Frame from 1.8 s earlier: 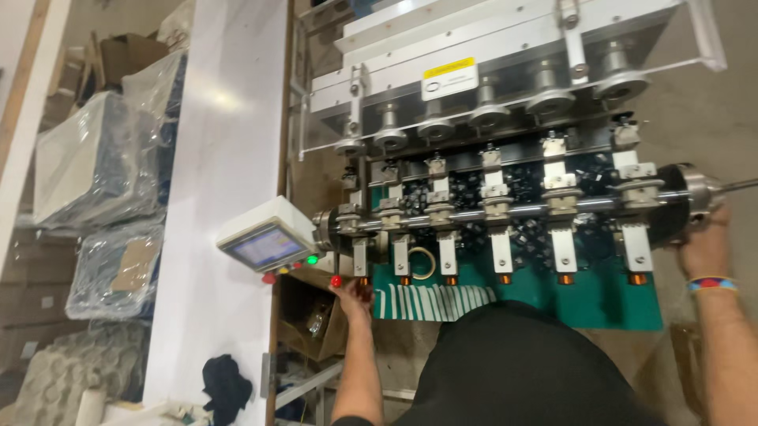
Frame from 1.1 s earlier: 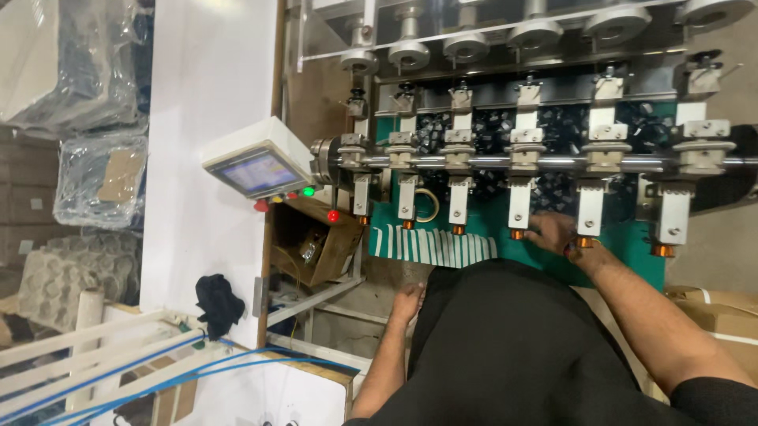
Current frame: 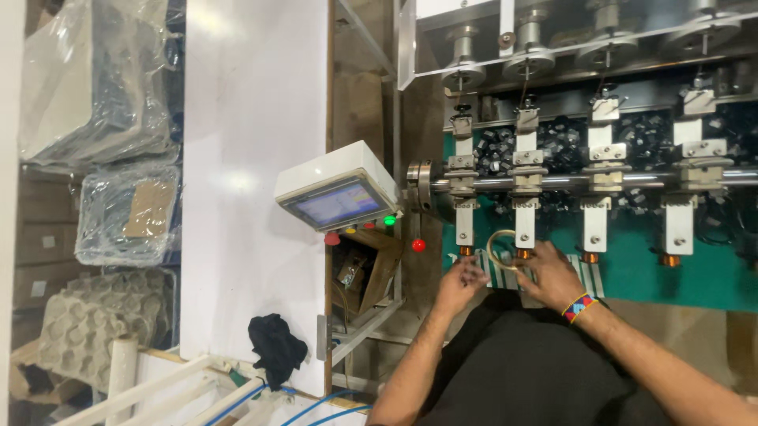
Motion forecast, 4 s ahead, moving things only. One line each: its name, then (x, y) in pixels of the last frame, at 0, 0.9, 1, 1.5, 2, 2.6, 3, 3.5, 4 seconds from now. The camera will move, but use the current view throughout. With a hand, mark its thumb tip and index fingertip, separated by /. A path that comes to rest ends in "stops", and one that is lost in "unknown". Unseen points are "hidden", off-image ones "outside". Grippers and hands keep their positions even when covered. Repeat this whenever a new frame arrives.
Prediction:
roll of masking tape: (506, 250) (655, 324) (659, 327) (659, 338) (660, 337) (661, 336) (659, 350) (650, 328) hidden
strip of masking tape: hidden hidden hidden hidden hidden hidden (699, 336) (702, 312) (709, 301)
left hand: (490, 276)/(481, 254) (712, 319)/(694, 305) (718, 319)/(704, 303) (727, 292)/(717, 287) (710, 287)/(703, 274) (709, 336)/(673, 339) (737, 314)/(729, 303) (730, 290)/(729, 281) (728, 285)/(730, 263)
right hand: (514, 273)/(514, 259) (715, 340)/(692, 347) (722, 346)/(697, 356) (726, 336)/(698, 349) (699, 308)/(685, 326) (728, 358)/(699, 361) (724, 365)/(696, 371) (713, 327)/(686, 340) (677, 325)/(675, 336)

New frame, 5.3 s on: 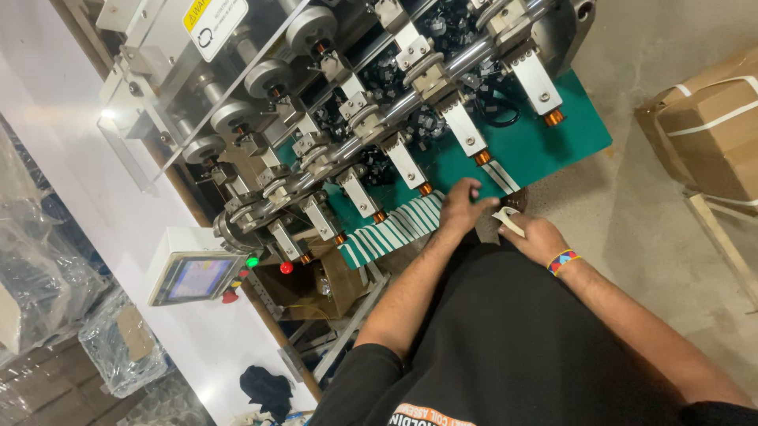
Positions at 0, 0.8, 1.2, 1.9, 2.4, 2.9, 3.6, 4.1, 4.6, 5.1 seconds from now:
roll of masking tape: (509, 221) (514, 214) (500, 208) (505, 212) (495, 231) (495, 215) (490, 226) (487, 221) (490, 231) (480, 218)
left hand: (501, 200)/(481, 183) (493, 183)/(479, 180) (486, 177)/(463, 152) (481, 174)/(467, 168) (497, 234)/(483, 220) (468, 178)/(462, 177) (478, 207)/(464, 203) (458, 182)/(442, 167) (479, 217)/(465, 214) (449, 182)/(436, 173)
right hand: (493, 226)/(500, 219) (508, 210)/(504, 221) (483, 203)/(495, 204) (493, 198)/(488, 217) (481, 240)/(482, 222) (485, 198)/(479, 217) (481, 224)/(484, 234) (471, 209)/(486, 230) (476, 236)/(483, 237) (464, 206)/(469, 226)

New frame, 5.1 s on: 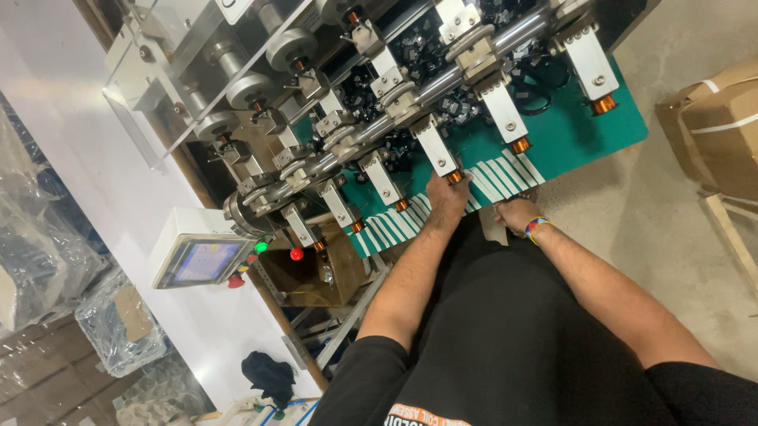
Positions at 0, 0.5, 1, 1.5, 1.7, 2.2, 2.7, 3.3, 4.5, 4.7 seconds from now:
roll of masking tape: (501, 209) (505, 225) (498, 212) (567, 202) (502, 182) (379, 143) stops
black-handled scissors: (531, 96) (531, 96) (531, 96) (531, 96) hidden hidden hidden hidden outside outside
left hand: (471, 171)/(458, 161) (497, 218)/(485, 213) (468, 176)/(454, 171) (418, 290)/(412, 280) (439, 334)/(434, 322) (457, 317)/(453, 309) (418, 261)/(419, 255) (368, 296)/(361, 257) outside outside
right hand: (485, 197)/(488, 217) (489, 236)/(492, 229) (480, 203)/(488, 224) (549, 220)/(552, 213) (510, 210)/(502, 204) (469, 168)/(456, 141) (519, 65)/(530, 51) (506, 115)/(527, 63) outside outside

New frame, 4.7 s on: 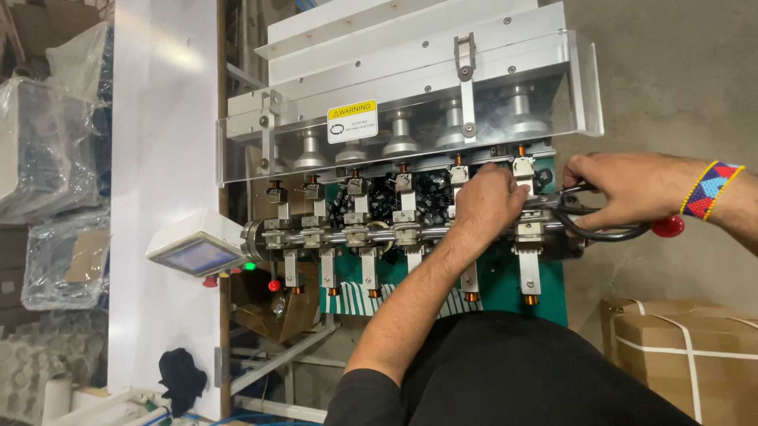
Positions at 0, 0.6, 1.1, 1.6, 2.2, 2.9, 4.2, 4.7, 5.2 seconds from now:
black-handled scissors: (580, 211) (641, 238) (566, 211) (522, 231) (499, 222) (481, 255) (428, 261) (349, 221) (332, 254)
left hand: (526, 186)/(510, 189) (544, 186)/(537, 184) (453, 169)/(449, 175) (445, 175)/(440, 175) (413, 180)/(412, 183) (403, 199)/(402, 198) (368, 195)/(365, 192) (301, 196)/(297, 200) (303, 205)/(303, 202)
right hand: (574, 227)/(572, 183) (664, 258)/(651, 222) (582, 245)/(590, 193) (542, 248)/(531, 217) (518, 253)/(522, 205) (501, 271)/(495, 239) (450, 274)/(441, 248) (364, 244)/(369, 203) (351, 270)/(350, 242)

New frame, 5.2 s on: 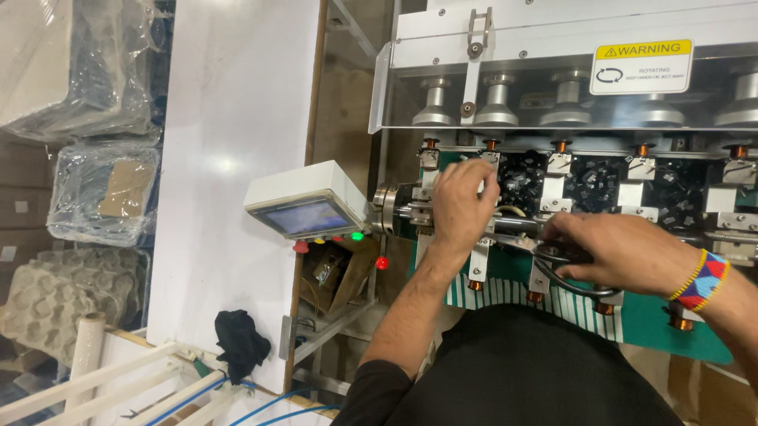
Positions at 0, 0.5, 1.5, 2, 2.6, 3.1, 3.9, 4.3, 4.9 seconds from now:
black-handled scissors: (542, 250) (525, 237) (581, 355) hidden hidden hidden hidden hidden hidden
copper coil on black bobbin: (751, 333) (751, 333) (751, 333) (751, 333) (751, 333) (751, 333) (709, 342) (638, 375) (540, 359)
left hand: (492, 177)/(492, 173) (452, 162)/(452, 165) (446, 176)/(444, 176) (481, 191)/(476, 188) (757, 337)/outside (721, 340)/(700, 335) (680, 371)/(676, 343) (618, 389)/(640, 365) (530, 353)/(546, 337)
right hand: (558, 274)/(549, 235) (534, 272)/(540, 221) (578, 372)/(582, 355) (669, 253)/(700, 235) (635, 333)/(637, 306) (701, 324)/(691, 310) (711, 332)/(685, 346) (633, 340)/(632, 373) (561, 353)/(550, 357)

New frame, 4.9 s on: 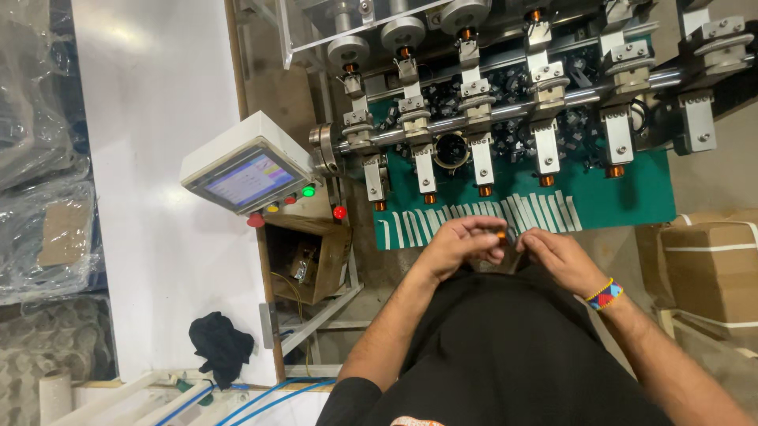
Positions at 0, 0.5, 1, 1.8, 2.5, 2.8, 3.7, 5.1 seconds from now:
copper coil on black bobbin: (502, 237) (529, 216) (527, 222) (568, 205) (509, 224) (532, 236) (619, 210) (639, 192)
copper coil on black bobbin: (616, 172) (616, 172) (616, 172) (616, 172) (616, 172) (616, 172) (616, 172) (579, 214)
strip of masking tape: (573, 213) (573, 213) (573, 213) (568, 239) (521, 235) hidden hidden hidden
left hand: (494, 238)/(505, 223) (520, 229)/(517, 207) (525, 232)/(515, 213) (556, 233)/(568, 199) (509, 232)/(511, 215) (514, 234)/(531, 230) (615, 221)/(583, 184) (569, 230)/(578, 203)
right hand: (523, 234)/(516, 245) (519, 250)/(514, 254) (575, 198)/(573, 182) (568, 214)/(568, 200) (542, 251)/(541, 248) (549, 233)/(548, 227) (633, 227)/(623, 199) (580, 205)/(581, 231)

